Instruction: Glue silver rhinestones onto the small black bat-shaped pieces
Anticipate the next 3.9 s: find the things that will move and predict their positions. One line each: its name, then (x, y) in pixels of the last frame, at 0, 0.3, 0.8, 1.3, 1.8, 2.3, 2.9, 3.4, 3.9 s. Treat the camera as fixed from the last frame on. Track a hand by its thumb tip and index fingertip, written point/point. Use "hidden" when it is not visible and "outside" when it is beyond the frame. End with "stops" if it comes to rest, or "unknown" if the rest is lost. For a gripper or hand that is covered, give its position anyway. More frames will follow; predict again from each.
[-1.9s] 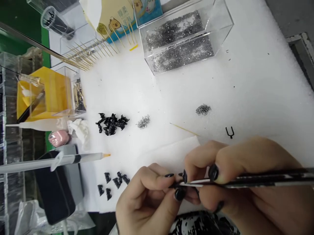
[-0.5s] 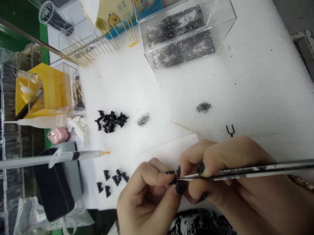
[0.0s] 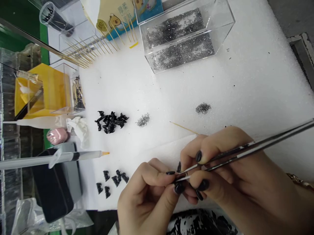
black tweezers with yellow end: (250, 148) (251, 145) (250, 145) (229, 125) (240, 125) (187, 119) (168, 117) hidden (223, 199)
small black bat-shaped piece: (177, 181) (177, 181) (178, 182) (177, 182) (174, 181) (179, 183) (178, 188) (171, 185) (168, 176)
wooden toothpick: (184, 128) (184, 128) (184, 128) (184, 128) (184, 128) (184, 128) hidden hidden (186, 183)
left hand: (178, 177)/(171, 184) (178, 180)/(172, 188) (178, 181)/(173, 188) (174, 181)/(173, 185) (173, 181)/(170, 184) (182, 182)/(178, 181) (183, 188)/(178, 193) (180, 186)/(170, 183) (177, 177)/(168, 171)
right hand: (188, 173)/(199, 170) (190, 174)/(201, 172) (189, 172)/(203, 177) (184, 163)/(192, 152) (183, 166)/(203, 155) unknown

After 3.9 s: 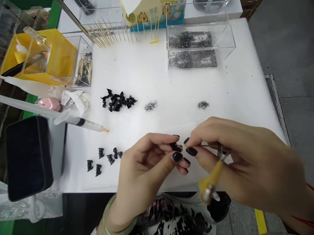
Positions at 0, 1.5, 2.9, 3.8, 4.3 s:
black tweezers with yellow end: (220, 160) (192, 151) (187, 152) (225, 123) (221, 107)
wooden toothpick: (195, 146) hidden hidden (206, 136) hidden
left hand: (181, 149)/(178, 140) (181, 150)/(181, 143) (184, 151)/(181, 141) (178, 145)/(179, 132) (181, 146)/(176, 140)
right hand: (198, 144)/(190, 151) (198, 143)/(189, 157) (192, 142)/(184, 153) (197, 131)/(199, 143) (206, 105)/(205, 113)

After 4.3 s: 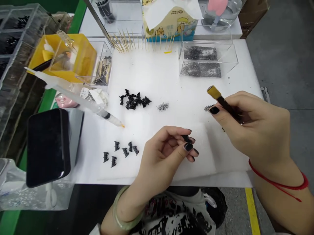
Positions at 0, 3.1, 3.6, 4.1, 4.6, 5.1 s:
black tweezers with yellow end: (229, 110) (199, 78) (198, 78) stops
right hand: (215, 108)/(215, 114) (172, 104)/(176, 97) stops

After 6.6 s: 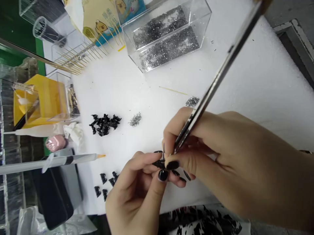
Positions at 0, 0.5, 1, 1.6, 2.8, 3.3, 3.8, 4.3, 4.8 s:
black tweezers with yellow end: (215, 85) (194, 90) (215, 98) (222, 97) (214, 94) (210, 97) (205, 94) (194, 95) (196, 96)
left hand: (167, 165)/(161, 156) (169, 165)/(156, 157) (167, 162)/(163, 155) (168, 163)/(162, 158) (168, 164)/(163, 158) (168, 165)/(162, 157) (168, 169)/(161, 162) (167, 169)/(162, 163) (168, 168)/(162, 165)
right hand: (180, 157)/(173, 161) (169, 146)/(170, 151) (172, 146)/(174, 164) (172, 155)/(172, 163) (169, 144)/(176, 161) (175, 146)/(178, 162) (183, 146)/(183, 166) (166, 149)/(172, 157) (173, 151)/(179, 162)

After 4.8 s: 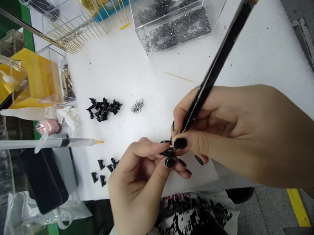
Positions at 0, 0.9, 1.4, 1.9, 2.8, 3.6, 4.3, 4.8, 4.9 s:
black tweezers with yellow end: (213, 73) hidden (174, 73) hidden (209, 175) (202, 185) (214, 191) (207, 182) (206, 180)
small black bat-shaped piece: (167, 153) (161, 154) (157, 153) (157, 153) (157, 152) (156, 153) stops
wooden toothpick: (180, 77) (180, 77) hidden hidden (173, 148) (172, 149) (170, 157) (172, 151) (172, 150)
left hand: (173, 153)/(169, 149) (166, 152)/(163, 149) (163, 153)/(156, 149) (165, 153)/(157, 149) (167, 152)/(158, 148) (164, 150)/(157, 147) (163, 152)/(155, 148) stops
right hand: (180, 136)/(189, 144) (225, 49)/(201, 70) (192, 75)/(176, 71) (198, 129)/(182, 142) (195, 137)/(187, 151) (189, 137)/(183, 153) (189, 142)/(184, 160) (190, 138)/(180, 151) (190, 138)/(180, 150)

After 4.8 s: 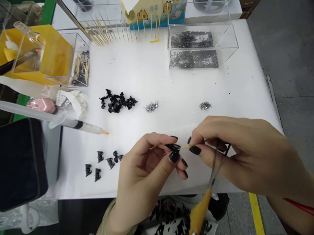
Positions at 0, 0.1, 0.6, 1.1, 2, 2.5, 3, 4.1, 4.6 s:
black tweezers with yellow end: (214, 173) (213, 172) (215, 166) (225, 163) (252, 138) (236, 209) (221, 200) (229, 197) (227, 195)
small black bat-shaped piece: (173, 148) (173, 147) (173, 147) (174, 148) (179, 155) (179, 152) (178, 147) stops
wooden toothpick: (186, 147) (186, 147) (186, 147) (188, 151) (205, 135) (192, 160) (187, 156) (184, 155) (184, 152)
left hand: (178, 147)/(176, 141) (178, 147)/(176, 141) (178, 149)/(176, 143) (178, 149)/(178, 143) (170, 157)/(184, 138) (181, 153)/(185, 160) (179, 153)/(184, 162) (174, 151)/(178, 163) (176, 151)/(180, 162)
right hand: (200, 140)/(194, 148) (200, 140)/(193, 147) (201, 142)/(194, 152) (201, 141)/(195, 155) (210, 127)/(208, 137) (212, 160)/(202, 161) (203, 161)/(191, 162) (199, 149)/(194, 162) (199, 150)/(192, 161)

